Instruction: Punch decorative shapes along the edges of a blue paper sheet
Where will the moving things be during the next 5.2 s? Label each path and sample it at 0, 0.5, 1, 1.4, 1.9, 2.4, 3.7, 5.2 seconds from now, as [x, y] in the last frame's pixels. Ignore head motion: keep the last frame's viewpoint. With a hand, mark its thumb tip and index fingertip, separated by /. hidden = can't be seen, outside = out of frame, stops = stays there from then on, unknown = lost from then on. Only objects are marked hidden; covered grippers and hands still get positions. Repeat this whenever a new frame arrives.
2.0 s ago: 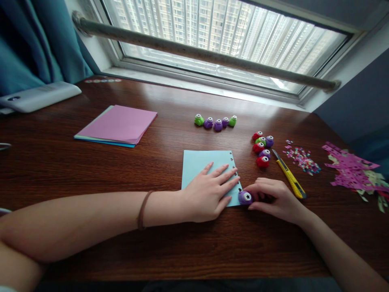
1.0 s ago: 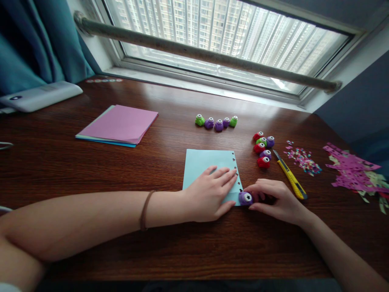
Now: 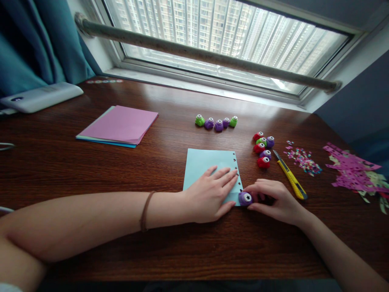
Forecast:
left hand: [236, 205]/[240, 180] [236, 203]/[244, 181] [235, 208]/[254, 201] [239, 209]/[253, 197] [238, 208]/[253, 197] unknown
right hand: [249, 207]/[245, 198] [249, 208]/[246, 197] [249, 203]/[257, 203] [249, 205]/[255, 204] [249, 206]/[253, 202] stops

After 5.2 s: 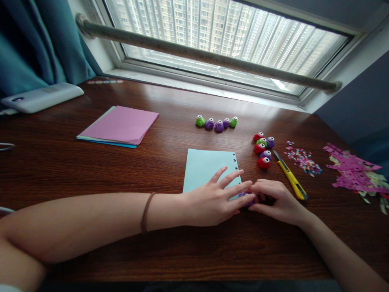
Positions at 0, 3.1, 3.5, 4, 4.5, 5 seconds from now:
purple one-eyed craft punch: [246, 199] hidden hidden [246, 200] [253, 200] [258, 181]
left hand: [239, 210]/[254, 197] [237, 210]/[244, 203] [237, 211]/[247, 201] [238, 211]/[254, 197] [232, 205]/[255, 193] [237, 210]/[245, 180]
right hand: [250, 206]/[251, 201] [215, 163]/[212, 161] [220, 159]/[213, 159] [247, 216]/[240, 175] [252, 206]/[240, 185] [256, 184]/[257, 180]

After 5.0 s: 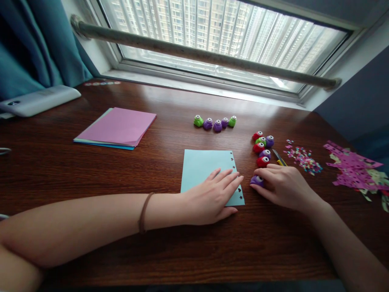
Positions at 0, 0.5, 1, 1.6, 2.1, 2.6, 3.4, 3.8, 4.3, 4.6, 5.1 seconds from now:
purple one-eyed craft punch: [257, 181] [258, 183] hidden hidden [260, 179] [260, 179] [260, 179] [260, 179] [260, 174] [261, 168] [263, 162]
left hand: [237, 211]/[244, 180] [226, 199]/[242, 178] [222, 191]/[241, 172] [223, 187]/[238, 170] [230, 199]/[239, 182] [233, 205]/[243, 194] [235, 210]/[243, 201] stops
right hand: [256, 184]/[257, 179] [252, 187]/[255, 184] [243, 192]/[240, 191] [240, 191]/[240, 194] [315, 142]/[316, 140] [310, 145]/[314, 144] [312, 143]/[313, 142] [308, 142]/[307, 141] [258, 176]/[261, 146] [260, 169]/[268, 142] [262, 163]/[270, 139]

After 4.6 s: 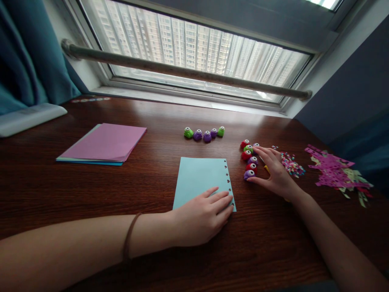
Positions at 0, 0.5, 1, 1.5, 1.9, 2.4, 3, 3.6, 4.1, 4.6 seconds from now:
left hand: [226, 221]/[235, 209] [226, 221]/[235, 210] [226, 223]/[228, 219] [224, 222]/[222, 219] [226, 224]/[224, 222] [229, 239]/[227, 237] [227, 262]/[210, 256] [227, 291]/[203, 261] [227, 287]/[203, 260] [227, 286]/[204, 259]
right hand: [249, 177]/[252, 150] [251, 170]/[255, 147] [249, 173]/[250, 153] [250, 170]/[249, 157] [252, 167]/[251, 158] [250, 174]/[248, 171] [238, 194]/[255, 207] [241, 188]/[256, 201] stops

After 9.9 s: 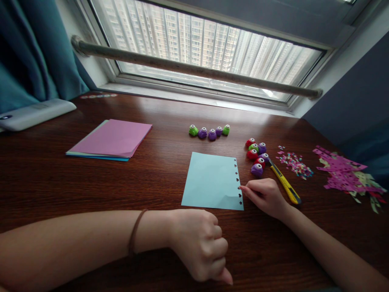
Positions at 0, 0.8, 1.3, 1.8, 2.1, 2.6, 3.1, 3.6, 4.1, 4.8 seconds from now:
light blue paper sheet: [213, 179] [205, 178] [200, 193] [207, 207] [206, 206] [206, 206] [207, 205] [207, 205] [209, 205] [211, 205]
green one-eyed craft punch: [226, 130] [226, 130] [226, 130] [226, 130] [226, 130] [226, 130] [228, 138] [235, 175] [245, 169] [242, 172]
left hand: [232, 283]/[209, 256] [231, 211]/[219, 202] [236, 218]/[221, 195] [235, 219]/[224, 187] [231, 216]/[226, 188] [229, 214]/[224, 191] [222, 189]/[213, 172] [222, 191]/[214, 174] [216, 174]/[217, 174] [214, 171]/[219, 171]

